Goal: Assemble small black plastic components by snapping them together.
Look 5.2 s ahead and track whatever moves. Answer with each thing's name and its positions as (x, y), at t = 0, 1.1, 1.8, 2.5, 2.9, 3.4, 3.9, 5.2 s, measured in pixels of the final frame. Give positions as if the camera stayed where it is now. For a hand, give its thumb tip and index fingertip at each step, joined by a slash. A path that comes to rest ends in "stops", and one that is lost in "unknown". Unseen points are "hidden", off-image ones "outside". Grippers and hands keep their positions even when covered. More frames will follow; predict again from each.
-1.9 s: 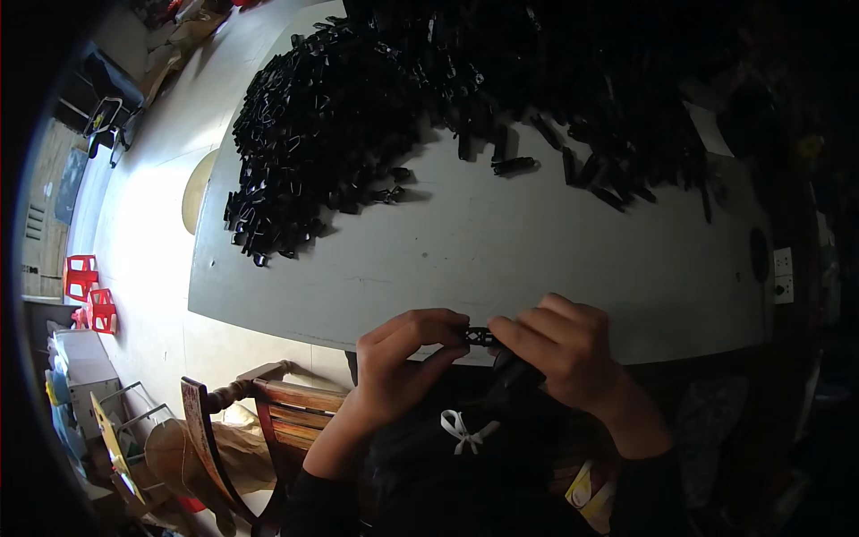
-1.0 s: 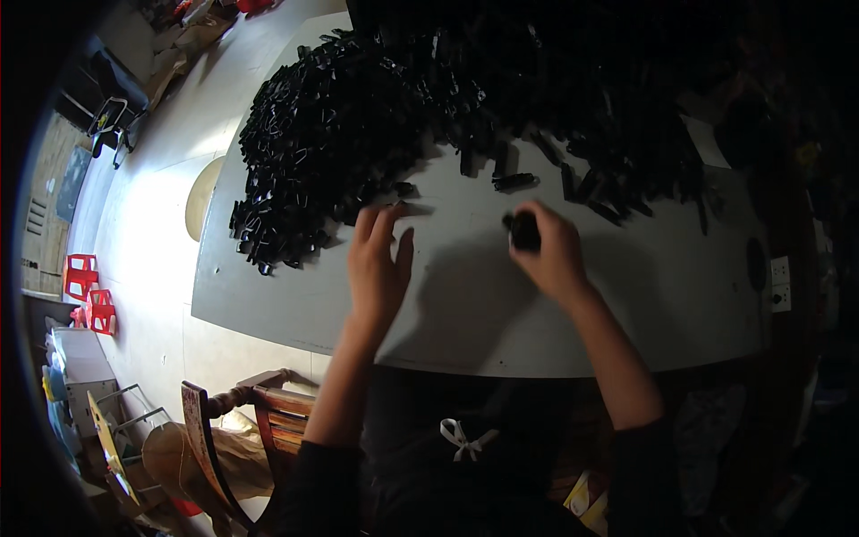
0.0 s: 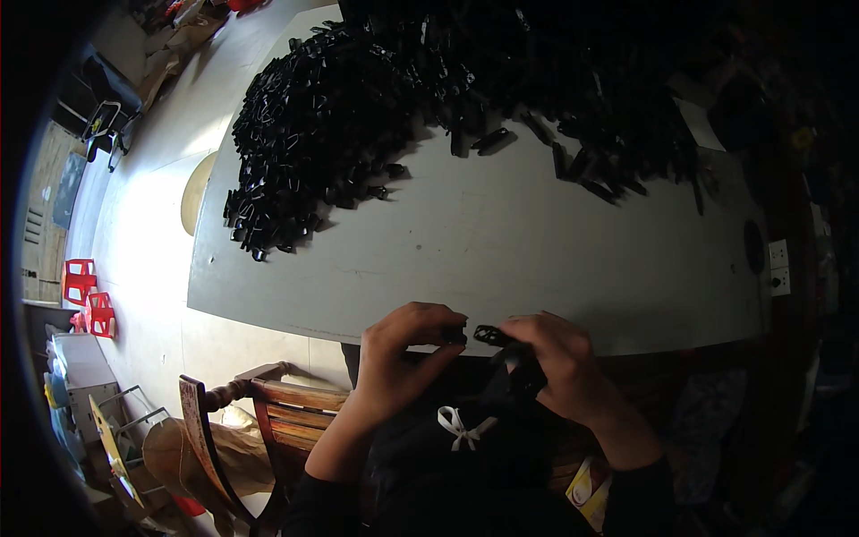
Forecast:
batch of black plastic parts: hidden hidden hidden (503, 161) (480, 230) (467, 238) stops
long black plastic clip: hidden hidden hidden hidden hidden (495, 319) (499, 343) (497, 387)
left hand: (452, 347)/(456, 318) (433, 383)/(504, 385) (394, 180)/(377, 141) (465, 189)/(452, 145) (468, 267)/(460, 225) (401, 220)/(405, 192) (424, 327)/(425, 323) (469, 400)/(469, 392)
right hand: (507, 356)/(508, 328) (476, 418)/(491, 422) (515, 338)/(513, 320) (534, 166)/(557, 128) (484, 231)/(506, 186) (517, 313)/(516, 304) (498, 356)/(505, 335) (499, 403)/(503, 379)

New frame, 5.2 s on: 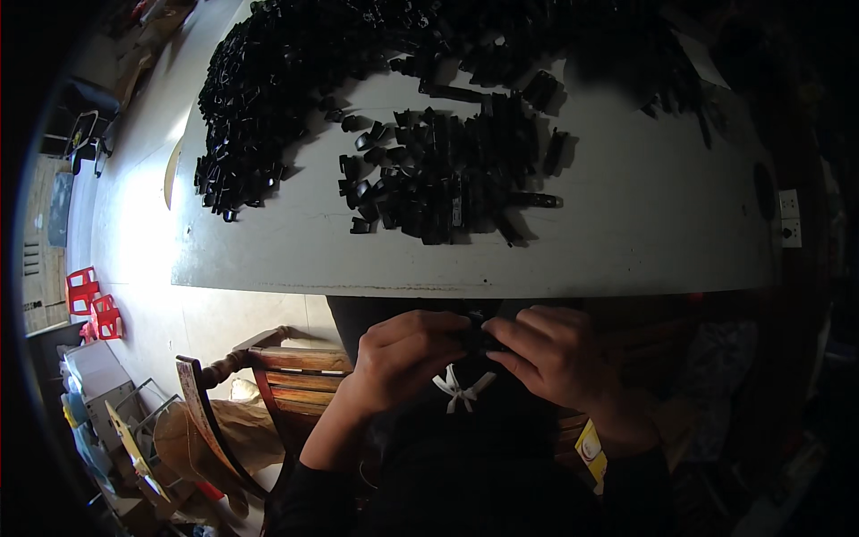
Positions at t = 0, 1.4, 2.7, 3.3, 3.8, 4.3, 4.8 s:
long black plastic clip: (537, 200) (537, 200) (535, 200) (546, 233) (475, 315) hidden hidden
bunch of black plastic clips: hidden (536, 280) (534, 237) (561, 245) (540, 250) (517, 256) (492, 262)
left hand: (456, 351)/(454, 343) (416, 273)/(412, 265) (408, 259)/(411, 248) (434, 303)/(433, 292) (452, 336)/(451, 330) (435, 377)/(486, 387) (413, 238)/(407, 221)
right hand: (491, 354)/(493, 326) (522, 292)/(523, 277) (519, 239)/(526, 226) (553, 253)/(564, 231) (502, 336)/(496, 307) (459, 389)/(446, 370) (502, 225)/(483, 216)

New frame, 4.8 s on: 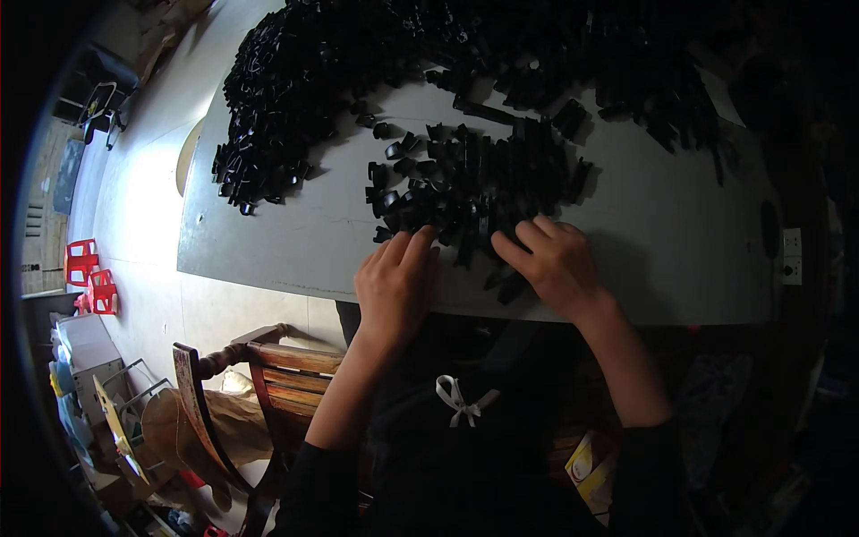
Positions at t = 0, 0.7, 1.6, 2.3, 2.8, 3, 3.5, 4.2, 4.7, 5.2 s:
bunch of black plastic clips: (509, 282) (511, 347) hidden (494, 268) (536, 278) (556, 308) (539, 385) hidden hidden hidden
long black plastic clip: hidden hidden hidden hidden (507, 239) (507, 239) (507, 239) (507, 239) (497, 235) (526, 305)
small black plastic cap: hidden hidden hidden hidden (453, 230) (453, 230) (453, 230) (453, 230) (446, 229) (448, 291)
left hand: (434, 251)/(429, 234) (441, 314)/(441, 305) (447, 374)/(481, 362) (434, 254)/(434, 239) (426, 287)/(426, 276) (444, 312)/(443, 300) (460, 344)/(459, 336) (465, 424)/(499, 421) (440, 254)/(446, 234) (447, 306)/(443, 296)
right hand: (522, 247)/(504, 236) (514, 322)/(503, 281) (483, 382)/(471, 366) (488, 251)/(488, 226) (529, 256)/(537, 225) (529, 286)/(531, 267) (517, 352)/(516, 315) (466, 414)/(452, 392) (493, 286)/(498, 250) (521, 325)/(521, 293)

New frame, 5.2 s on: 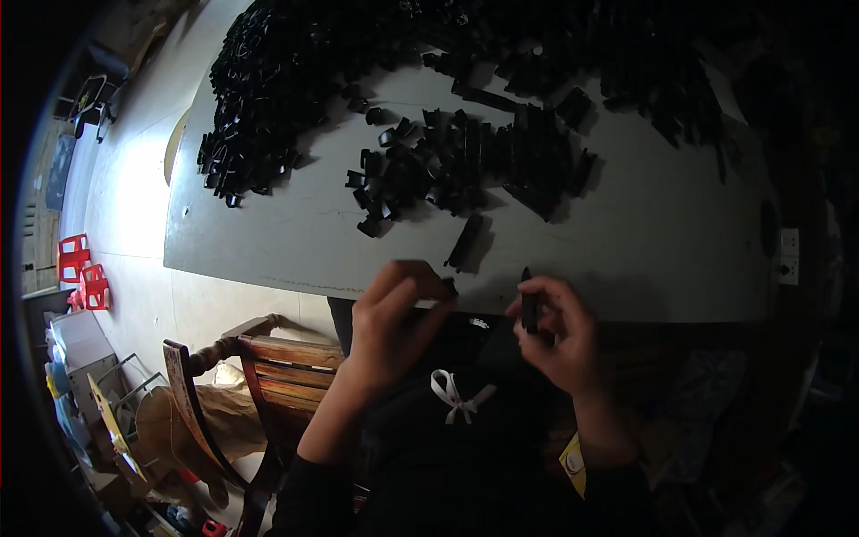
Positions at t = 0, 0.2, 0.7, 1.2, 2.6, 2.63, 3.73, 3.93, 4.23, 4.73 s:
long black plastic clip: (529, 303) (515, 320) (499, 338) (497, 345) (490, 294) (491, 295) (507, 377) (513, 339) (520, 292) (525, 235)
long black plastic clip: (464, 242) (464, 242) (464, 242) (464, 242) (502, 264) (498, 266) (482, 348) hidden hidden hidden
small black plastic cap: (447, 287) (466, 315) (477, 334) hidden hidden hidden hidden hidden hidden hidden
small black plastic cap: (369, 227) (369, 227) (369, 227) (369, 227) (392, 265) (400, 271) (461, 342) hidden hidden hidden
left hand: (445, 301)/(441, 292) (457, 333)/(457, 322) (464, 347)/(464, 342) (468, 356)/(463, 352) (396, 277)/(388, 269) (402, 286)/(396, 278) (445, 350)/(439, 347) (455, 370)/(454, 360) (451, 408)/(494, 404) (453, 226)/(449, 220)
right hand: (522, 321)/(522, 288) (502, 344)/(505, 305) (513, 347)/(502, 322) (513, 358)/(504, 330) (499, 299)/(501, 263) (503, 301)/(506, 263) (495, 356)/(495, 327) (492, 367)/(483, 342) (455, 398)/(444, 384) (549, 227)/(545, 197)

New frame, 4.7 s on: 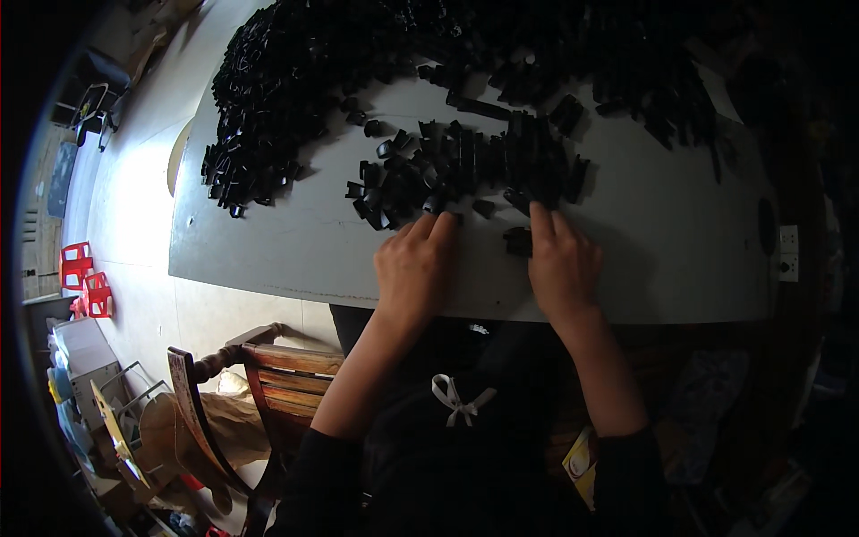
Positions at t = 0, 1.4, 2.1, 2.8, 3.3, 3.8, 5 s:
long black plastic clip: (518, 242) hidden (542, 217) hidden hidden (505, 250) hidden
small black plastic cap: (483, 208) (483, 208) (482, 202) (485, 306) hidden hidden hidden
left hand: (449, 235)/(444, 229) (473, 370)/(470, 357) (483, 226)/(481, 212) (473, 319)/(474, 313) (471, 382)/(519, 378) (435, 219)/(431, 194) (452, 356)/(495, 365)
right hand: (542, 233)/(537, 204) (508, 357)/(501, 343) (559, 213)/(555, 185) (534, 323)/(533, 298) (487, 389)/(485, 386) (526, 229)/(511, 208) (477, 368)/(466, 350)

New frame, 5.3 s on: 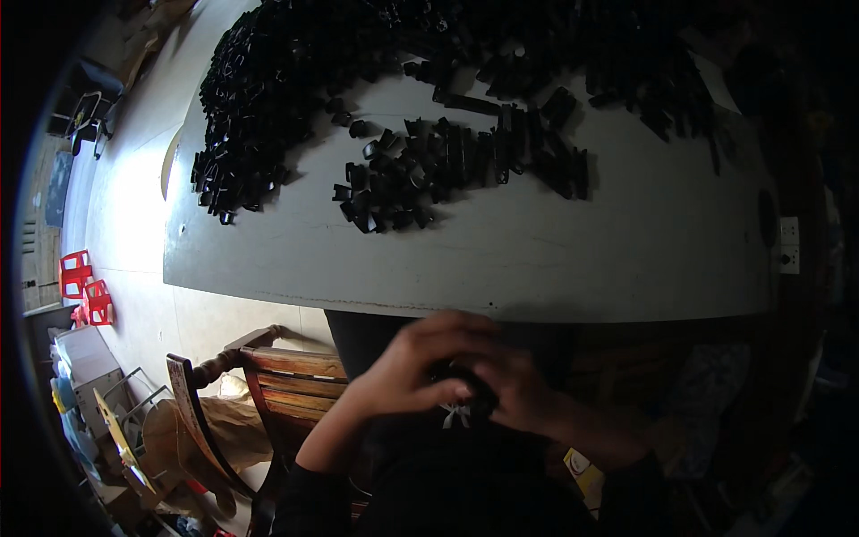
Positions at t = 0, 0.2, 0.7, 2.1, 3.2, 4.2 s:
long black plastic clip: hidden hidden hidden (584, 177) (529, 278) hidden
left hand: (470, 376)/(486, 361) (426, 253)/(436, 234) (433, 276)/(444, 264) (436, 353)/(477, 352) (433, 279)/(422, 271) (463, 386)/(499, 388)
right hand: (459, 391)/(447, 359) (471, 367)/(474, 328) (557, 212)/(538, 190) (461, 375)/(451, 366) (530, 283)/(527, 251) (464, 384)/(444, 372)

